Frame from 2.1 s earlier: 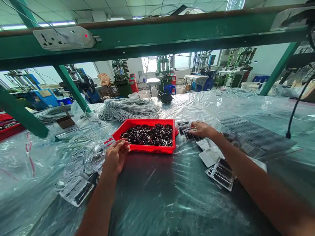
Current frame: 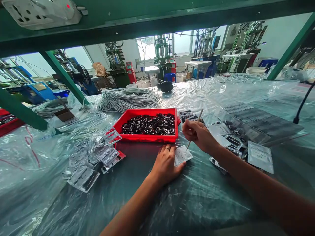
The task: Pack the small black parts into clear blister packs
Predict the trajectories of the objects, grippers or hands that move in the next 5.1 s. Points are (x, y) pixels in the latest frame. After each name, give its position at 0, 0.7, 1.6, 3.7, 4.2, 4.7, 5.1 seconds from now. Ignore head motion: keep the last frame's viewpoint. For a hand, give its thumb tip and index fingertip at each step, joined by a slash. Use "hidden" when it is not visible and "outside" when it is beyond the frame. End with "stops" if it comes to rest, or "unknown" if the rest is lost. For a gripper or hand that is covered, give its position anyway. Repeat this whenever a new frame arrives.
thin wooden stick: (195, 129) (186, 131) (192, 129) (198, 115) (195, 123) (193, 133) (193, 133)
clear blister pack with white backing: (182, 155) (181, 156) (180, 157) (180, 150) (156, 129) (134, 130) (138, 129)
left hand: (187, 164)/(181, 149) (187, 160)/(179, 151) (185, 164)/(177, 153) (182, 162)/(178, 145) (151, 133)/(153, 128) (133, 131)/(134, 129) (138, 131)/(136, 127)
right hand: (184, 121)/(184, 132) (174, 129)/(181, 144) (178, 128)/(183, 142) (189, 122)/(192, 119) (158, 136)/(150, 129) (133, 137)/(132, 129) (140, 135)/(137, 132)

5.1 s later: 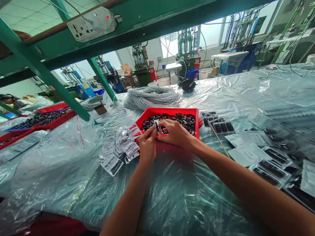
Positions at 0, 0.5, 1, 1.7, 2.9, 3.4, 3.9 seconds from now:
left hand: (158, 129)/(155, 125) (153, 129)/(153, 126) (155, 128)/(153, 125) (146, 128)/(144, 127) (157, 129)/(155, 126) (160, 131)/(157, 128) (154, 128)/(153, 127)
right hand: (159, 133)/(157, 129) (164, 127)/(165, 131) (164, 125)/(162, 124) (173, 141)/(171, 140) (161, 136)/(155, 127) (159, 136)/(157, 129) (163, 133)/(158, 121)

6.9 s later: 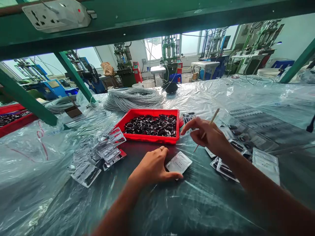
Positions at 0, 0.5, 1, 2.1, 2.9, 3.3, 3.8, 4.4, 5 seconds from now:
thin wooden stick: (207, 130) (196, 135) (186, 138) (190, 142) (202, 131) (187, 139) (199, 136) (187, 138) (200, 131)
clear blister pack with white backing: (179, 163) (181, 162) (179, 163) (179, 163) (183, 160) (180, 162) (182, 160) (182, 162) (182, 150)
left hand: (181, 175)/(169, 159) (184, 169)/(179, 154) (185, 168)/(179, 156) (184, 171)/(179, 157) (183, 167)/(177, 155) (184, 168)/(177, 156) (184, 171)/(176, 157) (186, 170)/(177, 160) (181, 160)/(176, 143)
right hand: (193, 116)/(184, 131) (182, 129)/(185, 145) (173, 142)/(184, 151) (175, 140)/(182, 152) (179, 137)/(192, 149) (173, 141)/(184, 151) (182, 131)/(190, 146) (172, 138)/(180, 150) (192, 126)/(196, 121)

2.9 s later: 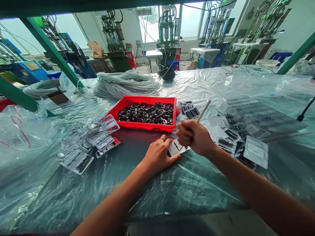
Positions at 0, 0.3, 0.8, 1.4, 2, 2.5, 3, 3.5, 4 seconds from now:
thin wooden stick: (201, 117) (184, 127) (197, 123) (183, 125) (196, 119) (191, 121) stops
clear blister pack with white backing: (178, 147) (175, 149) (177, 148) (177, 150) (178, 138) (149, 120) (140, 118) (141, 115) (136, 120)
left hand: (178, 155)/(172, 143) (179, 155)/(172, 145) (179, 158)/(171, 145) (181, 157)/(172, 148) (177, 148)/(172, 131) (144, 122)/(145, 117) (135, 119)/(132, 115) (136, 117)/(137, 116) (140, 120)/(140, 118)
right hand: (175, 124)/(188, 136) (169, 129)/(180, 138) (179, 118)/(186, 133) (168, 126)/(176, 138) (189, 114)/(193, 110) (146, 128)/(142, 114) (146, 110)/(142, 110) (144, 123)/(138, 112) (138, 128)/(138, 116)

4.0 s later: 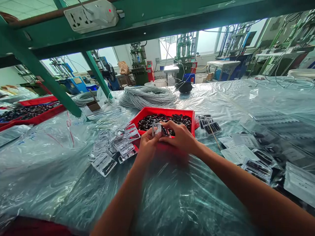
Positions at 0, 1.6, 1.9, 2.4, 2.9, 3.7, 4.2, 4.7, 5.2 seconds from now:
thin wooden stick: (216, 139) (216, 139) (216, 139) (207, 138) (200, 136) (211, 130) (205, 139) (223, 134) (209, 138)
clear blister pack with white backing: (158, 130) (139, 121) (118, 129) hidden hidden hidden hidden hidden hidden
clear blister pack with white backing: hidden hidden (205, 122) (206, 123) (197, 154) (198, 162) (194, 166) (197, 163) (194, 166)
left hand: (163, 131)/(162, 128) (147, 125)/(144, 126) (129, 123)/(115, 116) (141, 126)/(137, 119) (175, 141)/(174, 138) (198, 172)/(199, 165) (198, 170)/(199, 164) (199, 172)/(193, 157) (201, 172)/(194, 160)
right hand: (160, 138)/(160, 126) (176, 118)/(171, 111) (208, 131)/(207, 127) (208, 130)/(211, 127) (204, 146)/(205, 142) (197, 134)/(201, 147) (193, 145)/(204, 155) (203, 132)/(201, 146) (192, 143)/(200, 154)

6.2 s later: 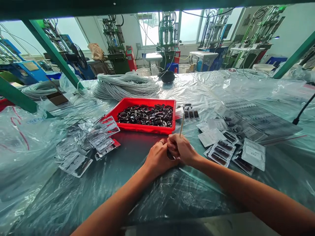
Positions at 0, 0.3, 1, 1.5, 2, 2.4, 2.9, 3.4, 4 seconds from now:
thin wooden stick: (181, 130) (189, 110) (178, 145) stops
clear blister pack with white backing: (173, 154) (177, 142) (146, 123) (143, 119) (139, 118) (135, 119) (138, 120) (134, 121) (136, 118)
left hand: (179, 160)/(173, 151) (176, 152)/(173, 135) (144, 126)/(145, 121) (135, 121)/(133, 118) (136, 119)/(137, 118) (135, 121)/(134, 119) (140, 123)/(138, 118) (139, 124)/(138, 120) (134, 120)/(133, 117)
right hand: (168, 135)/(175, 145) (183, 117)/(185, 118) (145, 131)/(143, 123) (149, 106)/(149, 101) (146, 123)/(137, 113) (137, 128)/(132, 114) (144, 124)/(137, 114) (139, 130)/(134, 117) (144, 124)/(139, 107)

